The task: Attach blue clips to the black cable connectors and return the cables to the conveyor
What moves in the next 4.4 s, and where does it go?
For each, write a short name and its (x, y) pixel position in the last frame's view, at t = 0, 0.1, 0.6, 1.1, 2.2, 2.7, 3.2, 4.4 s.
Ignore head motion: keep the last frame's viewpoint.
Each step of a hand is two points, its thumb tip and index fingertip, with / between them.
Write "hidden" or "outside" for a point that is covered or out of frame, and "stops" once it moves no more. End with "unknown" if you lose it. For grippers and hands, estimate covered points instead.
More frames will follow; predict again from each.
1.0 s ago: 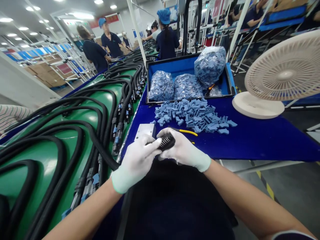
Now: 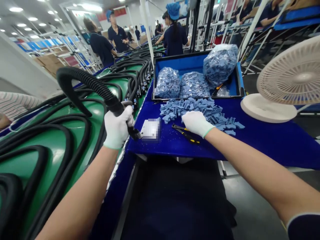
black corrugated hose with connector: (98, 85) (102, 78) (114, 83) (115, 82) hidden hidden hidden hidden
black corrugated hose with connector: hidden hidden hidden hidden (40, 211) (32, 148) (98, 159) (98, 146)
yellow and black pliers: (186, 134) (186, 134) (186, 134) (186, 134) (186, 134) (186, 134) (186, 134) (160, 144)
small blue plastic clip: hidden hidden (145, 121) (138, 122) hidden hidden hidden hidden
left hand: (134, 106)/(133, 104) (137, 104)/(135, 101) (141, 109)/(139, 106) (142, 111)/(140, 106) outside (62, 150)/(64, 149) (137, 166)/(141, 164) (141, 138)/(142, 132)
right hand: (188, 121)/(187, 121) (187, 122)/(186, 122) (149, 125)/(148, 124) (139, 129)/(144, 130) (142, 133)/(140, 131) (107, 189)/(103, 182) unknown

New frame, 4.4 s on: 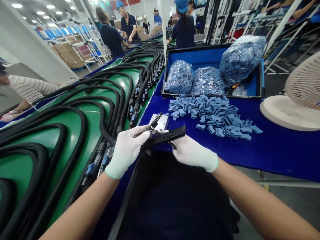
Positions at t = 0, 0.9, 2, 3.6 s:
black corrugated hose with connector: (107, 136) (110, 133) (115, 129) (108, 90)
yellow and black pliers: (169, 140) (163, 136) hidden (187, 136)
left hand: (150, 131)/(151, 126) (154, 127)/(155, 124) (165, 117)/(165, 114) (138, 103)/(137, 104)

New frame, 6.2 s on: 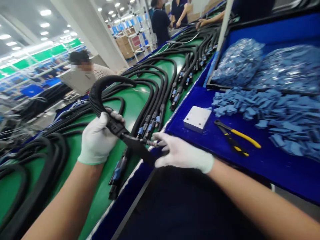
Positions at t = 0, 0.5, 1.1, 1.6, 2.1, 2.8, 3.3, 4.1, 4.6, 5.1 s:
black corrugated hose with connector: (96, 100) (144, 128) (149, 127) (151, 125) (150, 116) (156, 106) (156, 107) (157, 104) (157, 109) (169, 103)
yellow and black pliers: (236, 138) (236, 138) (225, 133) (226, 129) (244, 129) (213, 126) (210, 128) (211, 131) (230, 134) (258, 137)
left hand: (107, 114)/(112, 112) (177, 149)/(184, 147) (174, 165)/(173, 164) (181, 163)/(180, 161) (190, 136)/(193, 132) (200, 114)/(202, 112) (201, 119)/(204, 118) (213, 112)/(217, 114) (218, 113)/(219, 107) (227, 123)/(232, 116)
right hand: (158, 162)/(153, 136) (204, 163)/(202, 159) (223, 142)/(224, 135) (232, 136)/(236, 136) (245, 134)/(241, 124) (223, 140)/(208, 131) (216, 135)/(211, 136) (215, 141)/(214, 139) (216, 134)/(216, 137) (234, 143)/(233, 129)

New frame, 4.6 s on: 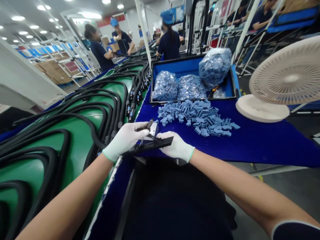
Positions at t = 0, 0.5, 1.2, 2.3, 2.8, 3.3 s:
black corrugated hose with connector: (99, 143) (105, 137) (108, 149) (94, 102) (106, 90) (119, 90)
yellow and black pliers: (167, 141) (179, 138) stops
small blue plastic clip: hidden hidden hidden hidden (164, 119) (138, 125)
left hand: (152, 130)/(155, 124) (157, 136)/(162, 129) (162, 147)/(169, 142) (125, 118)/(125, 119) (134, 110)/(134, 108) (139, 112)/(138, 110)
right hand: (161, 144)/(161, 147) (165, 149)/(165, 138) (164, 157)/(163, 143) (167, 119)/(166, 120) (162, 122)/(161, 120) (139, 129)/(145, 130)

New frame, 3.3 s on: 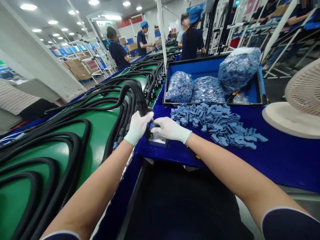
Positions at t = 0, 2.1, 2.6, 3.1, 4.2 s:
black corrugated hose with connector: hidden hidden (94, 151) (75, 127) (115, 136)
yellow and black pliers: (196, 146) (196, 146) (196, 146) (196, 146) (184, 143)
left hand: (153, 113)/(152, 111) (94, 175)/(76, 172) (98, 167)/(96, 163) (88, 135)/(91, 141) (154, 141)/(154, 137)
right hand: (152, 130)/(158, 132) (154, 138)/(154, 138) (155, 136)/(154, 136) (126, 178)/(121, 154) (191, 144)/(190, 144)

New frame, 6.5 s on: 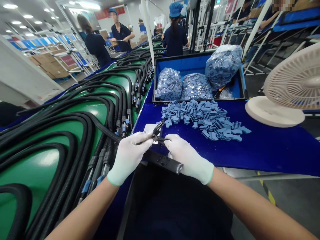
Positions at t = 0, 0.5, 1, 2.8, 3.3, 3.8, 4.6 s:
black corrugated hose with connector: (107, 132) (111, 130) (112, 130) (108, 99) (120, 89) (123, 87) (104, 94)
yellow and black pliers: (162, 141) (167, 141) (166, 142) (192, 136) stops
small blue plastic clip: hidden hidden hidden hidden (167, 124) (144, 127) (129, 131)
left hand: (153, 140)/(154, 136) (159, 128)/(159, 124) (164, 129)/(164, 123) (135, 114)/(132, 118) (145, 111)/(144, 111) (145, 112)/(143, 109) (123, 111)/(126, 114)
right hand: (171, 150)/(167, 152) (168, 145)/(166, 140) (170, 144)/(169, 143) (173, 127)/(171, 126) (169, 126)/(166, 123) (146, 129)/(149, 130) (141, 133)/(146, 134)

